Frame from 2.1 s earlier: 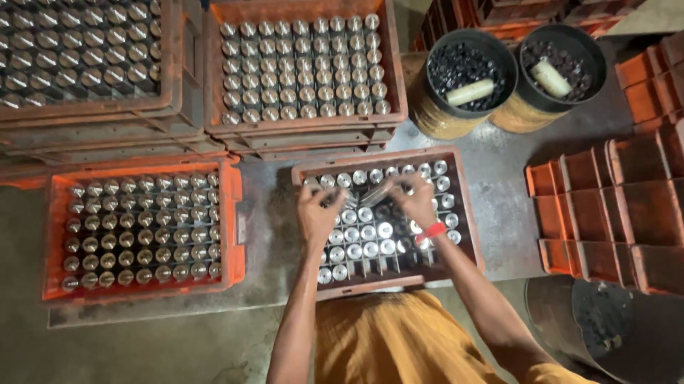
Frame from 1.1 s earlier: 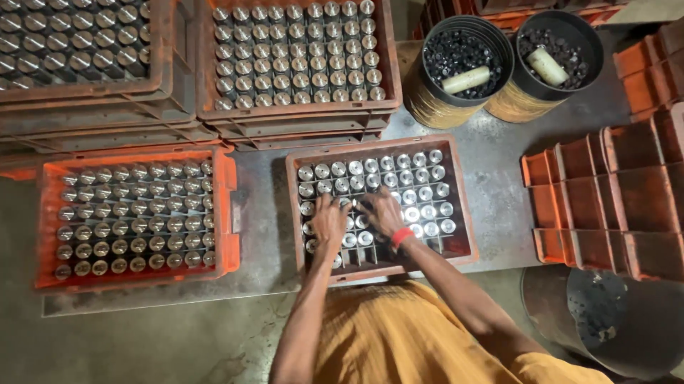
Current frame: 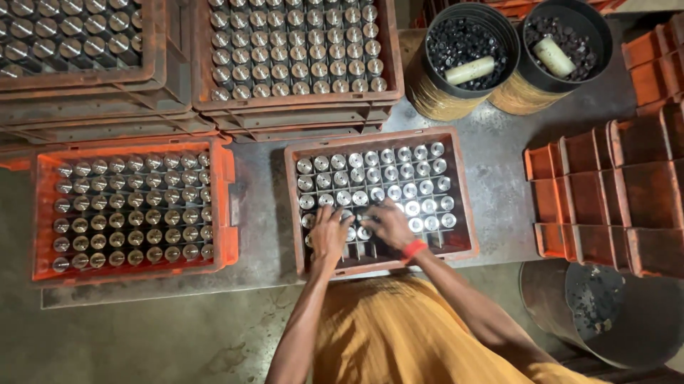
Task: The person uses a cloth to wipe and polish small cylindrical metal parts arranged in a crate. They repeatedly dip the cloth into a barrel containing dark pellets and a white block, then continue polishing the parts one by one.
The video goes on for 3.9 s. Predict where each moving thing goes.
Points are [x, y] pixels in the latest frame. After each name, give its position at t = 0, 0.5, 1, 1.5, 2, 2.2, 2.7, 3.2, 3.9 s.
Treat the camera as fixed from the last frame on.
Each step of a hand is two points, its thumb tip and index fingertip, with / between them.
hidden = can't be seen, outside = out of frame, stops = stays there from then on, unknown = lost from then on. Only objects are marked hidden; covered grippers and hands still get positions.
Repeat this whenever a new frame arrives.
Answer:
left hand: [354, 214]/[342, 205] [352, 232]/[344, 215] [356, 233]/[345, 229] [348, 237]/[344, 230] [349, 224]/[351, 217] [373, 167]/[361, 154] [379, 145]/[366, 139] [372, 171]/[370, 154] [366, 167]/[355, 166]
right hand: [362, 218]/[367, 209] [368, 235]/[375, 214] [365, 238]/[365, 231] [375, 236]/[376, 224] [392, 200]/[390, 190] [386, 157]/[390, 147] [404, 139]/[406, 131] [398, 172]/[392, 153] [446, 147]/[428, 148]

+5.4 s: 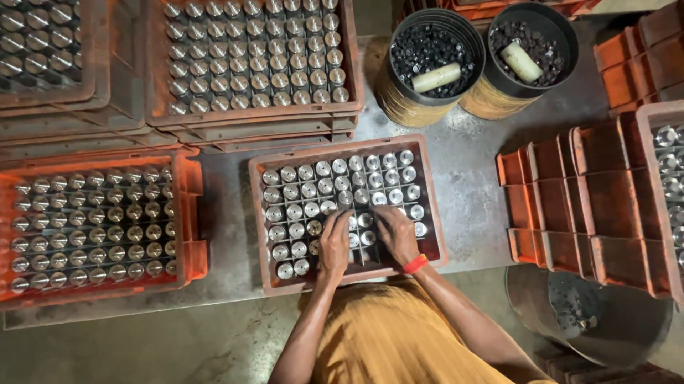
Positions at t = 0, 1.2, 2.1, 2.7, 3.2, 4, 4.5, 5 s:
steel cylinder: [389, 160] [389, 160] [389, 160] [370, 159] [370, 159] [387, 159] stops
steel cylinder: [406, 157] [406, 157] [406, 157] [388, 157] [401, 158] stops
steel cylinder: hidden hidden hidden hidden hidden [370, 178] [362, 181] [390, 177]
steel cylinder: hidden hidden hidden hidden hidden [390, 176] [424, 176] [407, 174]
left hand: [349, 224]/[351, 212] [353, 245]/[347, 235] [354, 256]/[356, 241] [377, 165]/[361, 152] [374, 151]/[362, 142] [378, 184]/[363, 178] [352, 161]/[368, 168] [376, 191]/[376, 184]
right hand: [377, 219]/[374, 205] [374, 242]/[372, 234] [377, 254]/[374, 236] [383, 158]/[384, 146] [408, 143]/[410, 136] [385, 180]/[387, 170] [420, 162]/[418, 155] [400, 196]/[398, 189]

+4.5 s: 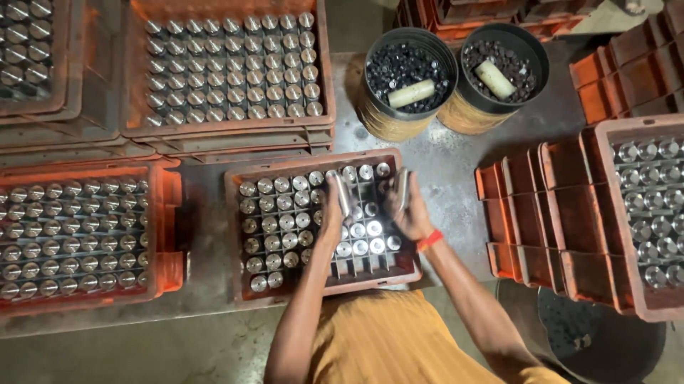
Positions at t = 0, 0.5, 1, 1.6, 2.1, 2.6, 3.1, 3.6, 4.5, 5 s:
steel cylinder: [341, 194] [369, 190] [369, 190] [369, 190] [369, 190] [369, 190] [369, 190] [369, 190] hidden hidden
steel cylinder: [401, 190] [385, 187] [385, 187] [385, 187] [385, 187] [385, 187] [385, 187] [385, 187] hidden hidden
steel cylinder: hidden hidden [344, 209] [371, 208] [371, 208] [371, 208] [371, 208] [371, 208] hidden hidden
steel cylinder: hidden hidden hidden hidden hidden hidden hidden [347, 255] [362, 235] [370, 224]
steel cylinder: hidden hidden hidden hidden hidden hidden hidden [399, 253] [387, 261] [379, 265]
left hand: [331, 175]/[348, 181] [355, 204]/[355, 197] [354, 210]/[344, 204] [351, 231]/[355, 217] [361, 236]/[354, 228] [358, 248]/[360, 232] [368, 250]/[357, 243] [353, 246]/[357, 244] [399, 229]/[388, 220] [363, 204]/[378, 216]
right hand: [397, 176]/[396, 169] [379, 209]/[377, 202] [388, 206]/[390, 196] [386, 229]/[382, 216] [392, 230]/[393, 225] [384, 248]/[379, 232] [381, 255]/[378, 245] [390, 255]/[393, 245] [389, 250]/[395, 240] [397, 254]/[395, 238]

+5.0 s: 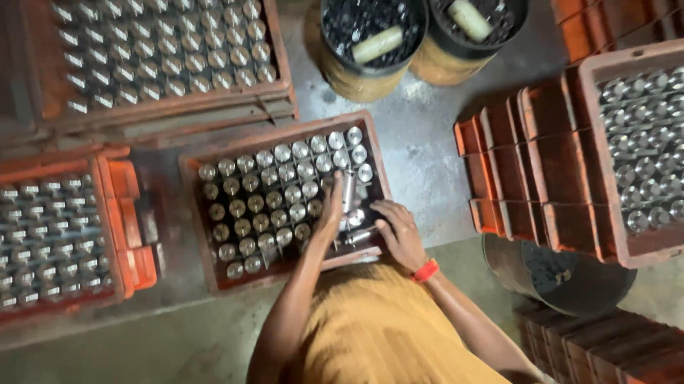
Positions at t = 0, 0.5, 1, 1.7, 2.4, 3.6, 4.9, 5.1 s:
steel cylinder: [348, 192] [330, 216] [327, 212] hidden hidden hidden hidden hidden
steel cylinder: [360, 235] [365, 238] [377, 233] hidden hidden hidden hidden hidden
left hand: [338, 172]/[356, 182] [324, 201]/[334, 207] [329, 203]/[330, 200] [359, 168]/[358, 158] [355, 148]/[345, 144] [229, 253]/[228, 246] [219, 243]/[186, 245] [222, 234]/[194, 232]
right hand: [377, 221]/[375, 205] [385, 227]/[364, 212] [398, 238]/[393, 214] [378, 189]/[380, 180] [383, 177]/[385, 167] [355, 139]/[362, 125] [363, 158]/[382, 123] [368, 143]/[388, 108]

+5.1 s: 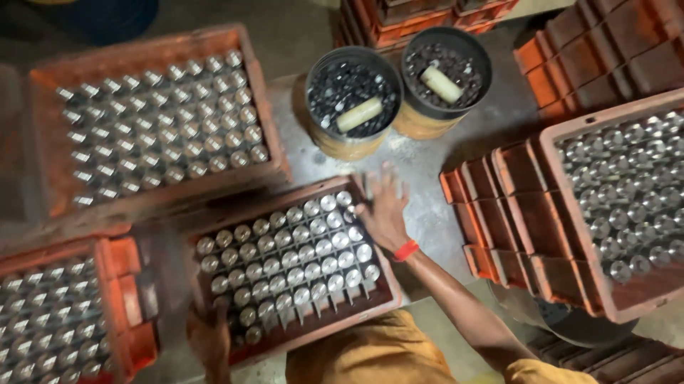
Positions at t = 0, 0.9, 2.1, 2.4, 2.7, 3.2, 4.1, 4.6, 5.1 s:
left hand: [223, 299]/[194, 299] [222, 309]/[200, 303] [211, 314]/[197, 316] [213, 311]/[199, 317] [217, 312]/[210, 314] [215, 314]/[207, 315] [216, 318]/[214, 309] stops
right hand: [359, 202]/[375, 168] [377, 90]/[390, 98] [394, 66]/[399, 63] [395, 75]/[396, 60] [397, 81]/[393, 63] [391, 67]/[398, 58] [403, 60]/[402, 53] [406, 69]/[409, 65] [396, 60]/[393, 55]

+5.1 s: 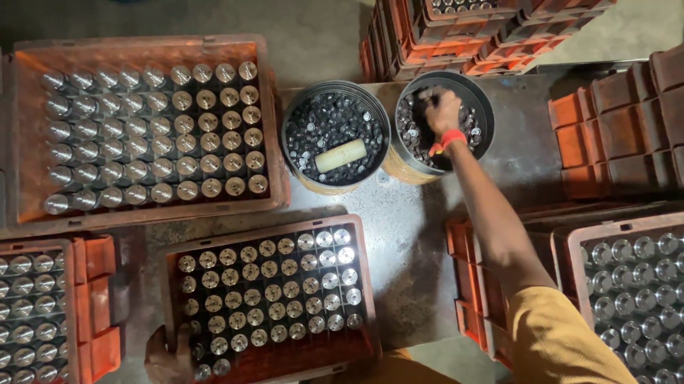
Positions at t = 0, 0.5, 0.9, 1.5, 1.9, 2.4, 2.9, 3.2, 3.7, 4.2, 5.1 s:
handful of dark pellets: hidden hidden hidden [454, 95] [449, 92] [443, 89] [441, 91] [439, 93] [437, 96] [442, 83] hidden
right hand: [423, 93]/[421, 87] [426, 95]/[428, 90] [419, 97]/[413, 84] [462, 71]/[455, 74] [407, 96]/[424, 90] [434, 82]/[432, 86] [418, 106]/[433, 96] [426, 99]/[432, 94] [430, 87]/[431, 92] [426, 78]/[423, 81] [420, 108]/[419, 95]

